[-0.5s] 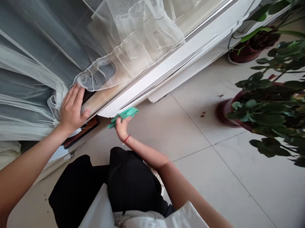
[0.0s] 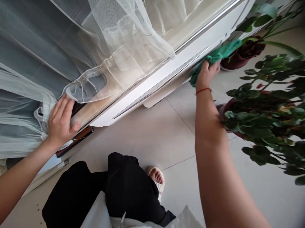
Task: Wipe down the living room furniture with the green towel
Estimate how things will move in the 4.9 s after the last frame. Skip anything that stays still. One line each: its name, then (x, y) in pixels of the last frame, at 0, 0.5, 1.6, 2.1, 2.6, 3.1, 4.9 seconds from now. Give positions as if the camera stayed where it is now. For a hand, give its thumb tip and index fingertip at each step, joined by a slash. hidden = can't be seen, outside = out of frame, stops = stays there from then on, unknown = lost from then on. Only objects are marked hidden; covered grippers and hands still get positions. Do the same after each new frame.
green towel: (217, 56) (193, 78) hidden (171, 106) (140, 117) (108, 139) (76, 141)
left hand: (81, 123)/(73, 97) (82, 125)/(73, 97) (81, 125)/(74, 98) (80, 125)/(76, 99) (77, 126)/(78, 101) (86, 183)/(87, 184) (89, 218)/(92, 217)
right hand: (207, 65)/(211, 59) (177, 81)/(181, 78) unknown

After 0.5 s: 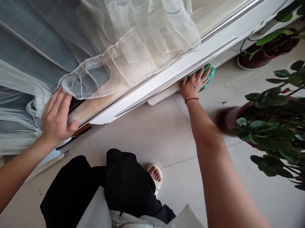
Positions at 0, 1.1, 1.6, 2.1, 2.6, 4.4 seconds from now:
green towel: (206, 75) hidden (177, 105) (142, 114) (108, 135) (75, 135)
left hand: (79, 124)/(69, 91) (78, 124)/(70, 92) (78, 124)/(72, 93) (74, 126)/(75, 95) (85, 177)/(86, 178) (88, 208)/(91, 208)

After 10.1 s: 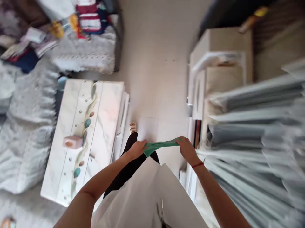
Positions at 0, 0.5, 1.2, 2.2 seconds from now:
green towel: (160, 146) (119, 120) (110, 113) (108, 108)
left hand: (146, 146)/(147, 147) (113, 131)/(114, 131) (112, 119)/(109, 120) (110, 112)/(111, 113)
right hand: (182, 144)/(176, 144) (123, 108)/(125, 109) (110, 115)/(109, 113) (108, 108)/(111, 108)

